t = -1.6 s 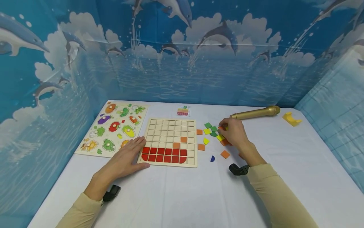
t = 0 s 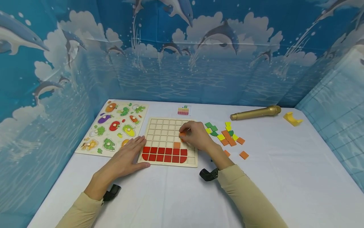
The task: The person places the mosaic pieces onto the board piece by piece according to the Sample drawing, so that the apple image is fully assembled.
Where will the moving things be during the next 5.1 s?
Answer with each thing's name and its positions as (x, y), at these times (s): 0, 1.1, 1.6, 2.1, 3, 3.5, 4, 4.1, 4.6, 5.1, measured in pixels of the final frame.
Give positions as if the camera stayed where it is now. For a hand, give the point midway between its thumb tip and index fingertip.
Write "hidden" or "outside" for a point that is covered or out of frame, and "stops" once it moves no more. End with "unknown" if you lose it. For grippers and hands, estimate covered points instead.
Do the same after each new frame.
orange square tile: hidden hidden (199, 131) (201, 131) (184, 144) stops
orange square tile: (202, 147) (202, 147) (202, 147) (202, 147) (202, 147) (202, 147) (202, 147) (202, 147) (201, 146) (191, 141)
right hand: (185, 134) (195, 130) (201, 130) (203, 130) (186, 145) (189, 142) (205, 145) (205, 146) (204, 147) (194, 142)

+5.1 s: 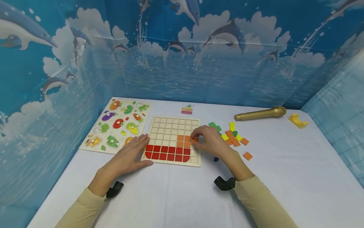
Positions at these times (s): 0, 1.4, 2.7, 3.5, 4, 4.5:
orange square tile: (195, 141) (174, 137) stops
orange square tile: (245, 142) (245, 142) hidden (247, 141) (228, 137) (199, 138)
right hand: (197, 141) (183, 135) (241, 133) (250, 141) (232, 137) (203, 138)

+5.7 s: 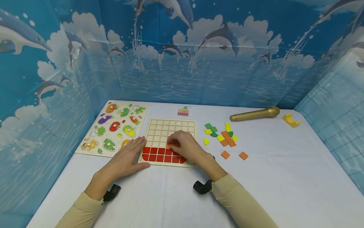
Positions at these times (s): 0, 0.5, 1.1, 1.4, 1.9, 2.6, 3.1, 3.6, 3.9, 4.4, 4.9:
orange square tile: (225, 155) (225, 155) (225, 154) (225, 154) (225, 154) (216, 147) (187, 140) (170, 138) (166, 137) stops
right hand: (173, 145) (188, 145) (204, 147) (216, 147) (228, 154) (218, 147) (191, 140) (172, 139) (168, 138) (167, 137) (192, 137)

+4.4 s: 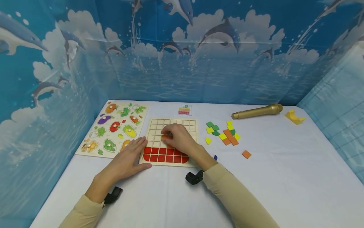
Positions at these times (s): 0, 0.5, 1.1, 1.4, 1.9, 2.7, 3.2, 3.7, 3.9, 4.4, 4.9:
orange square tile: (246, 154) (246, 154) (246, 155) (246, 155) (246, 156) (230, 151) (202, 144) (180, 142) (173, 142) (165, 143) (164, 144)
right hand: (168, 137) (193, 136) (227, 140) (241, 144) (248, 156) (233, 151) (205, 145) (182, 143) (176, 143) (167, 143) (167, 143)

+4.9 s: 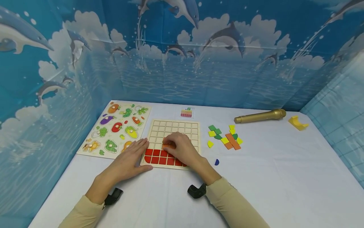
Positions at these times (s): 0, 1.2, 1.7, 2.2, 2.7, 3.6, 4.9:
orange square tile: (237, 146) hidden (237, 146) (237, 148) (234, 148) (196, 143) (160, 140)
right hand: (168, 145) (228, 141) (242, 145) (242, 148) (239, 149) (200, 144) (165, 140)

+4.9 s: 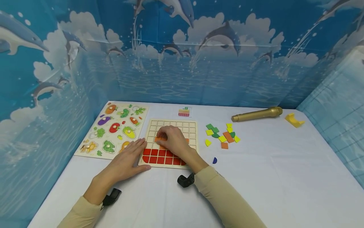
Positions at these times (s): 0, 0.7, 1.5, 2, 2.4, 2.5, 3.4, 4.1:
right hand: (162, 139) (165, 141) (179, 141) (209, 137) (225, 141) (227, 143) (230, 148) (228, 149)

